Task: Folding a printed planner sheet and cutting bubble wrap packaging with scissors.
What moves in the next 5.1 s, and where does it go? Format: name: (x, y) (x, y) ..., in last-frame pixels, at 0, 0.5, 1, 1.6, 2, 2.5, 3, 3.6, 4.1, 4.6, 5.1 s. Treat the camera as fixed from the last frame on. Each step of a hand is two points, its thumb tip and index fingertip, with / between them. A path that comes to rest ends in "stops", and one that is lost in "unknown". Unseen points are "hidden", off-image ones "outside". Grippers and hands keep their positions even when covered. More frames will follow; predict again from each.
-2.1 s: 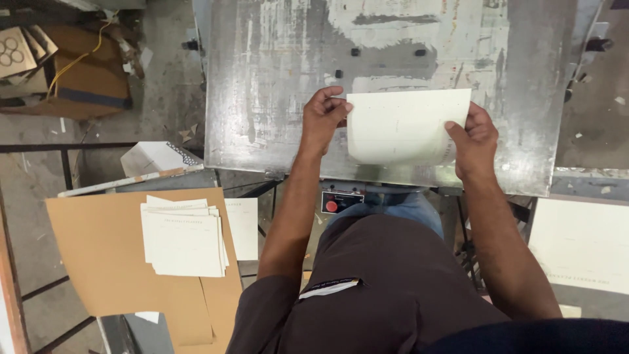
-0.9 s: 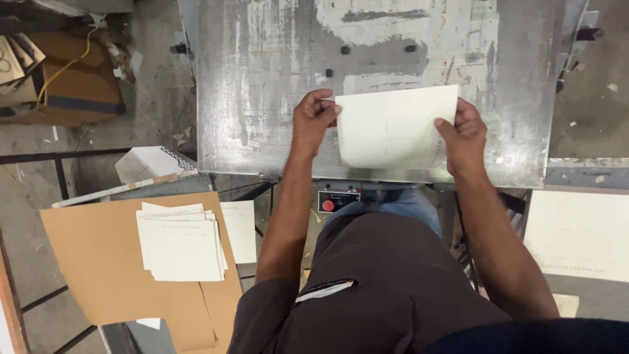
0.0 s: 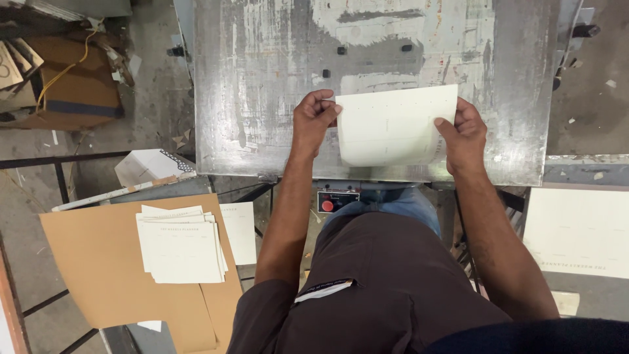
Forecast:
printed white planner sheet: (395, 126) (396, 127) (395, 127) (396, 127) (397, 127) (395, 127) (389, 129) (394, 129) (394, 131) (391, 131) (385, 140)
left hand: (338, 107)/(333, 93) (340, 107)/(335, 95) (341, 107)/(335, 95) (342, 108)/(337, 95) (344, 108)/(339, 95) (340, 109)/(335, 97) (335, 111)/(330, 99) (334, 111)/(330, 99) (335, 110)/(331, 99) (333, 112)/(328, 100) (328, 118)/(323, 105)
right hand: (437, 120)/(446, 98) (440, 120)/(449, 99) (440, 121)/(449, 100) (441, 121)/(450, 100) (442, 122)/(451, 101) (438, 122)/(448, 100) (433, 121)/(441, 100) (436, 120)/(445, 99) (435, 120)/(445, 98) (432, 120)/(441, 99) (425, 123)/(433, 102)

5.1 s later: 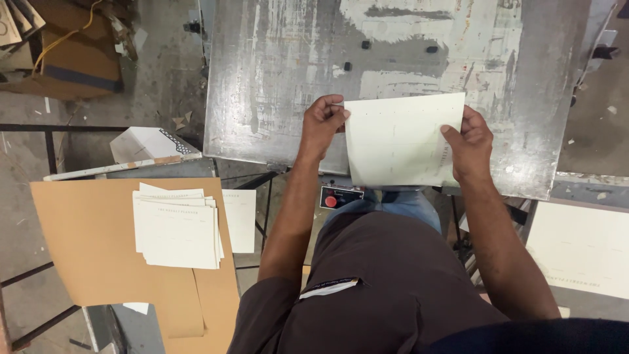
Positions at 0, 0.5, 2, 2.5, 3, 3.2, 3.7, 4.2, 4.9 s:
printed white planner sheet: (402, 140) (399, 140) (402, 226) (291, 267) (167, 241) (176, 231) (186, 218) stops
left hand: (347, 112)/(343, 98) (344, 116)/(340, 103) (338, 245)/(342, 235) (269, 283)/(273, 257) (170, 261)/(160, 263) (175, 256)/(164, 263) (203, 235)/(180, 236) (283, 228)/(282, 212) (354, 229)/(358, 219)
right hand: (445, 127)/(454, 106) (442, 130)/(452, 109) (409, 250)/(407, 236) (323, 283)/(315, 273) (260, 247)/(258, 226) (290, 242)/(291, 226) (335, 253)/(339, 239) (411, 294)/(415, 284) outside

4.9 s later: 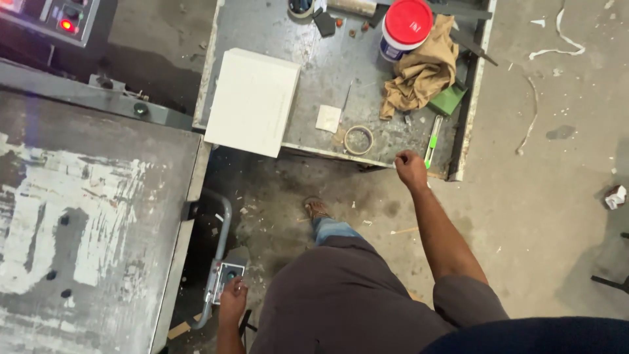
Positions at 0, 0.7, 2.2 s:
long dark metal blade: (473, 46) (473, 46) (415, 87)
left hand: (246, 284)/(241, 276) (256, 266)/(251, 260) (278, 243)/(275, 238)
right hand: (397, 158)/(398, 155) (465, 106)/(466, 102) (429, 120)/(429, 119)

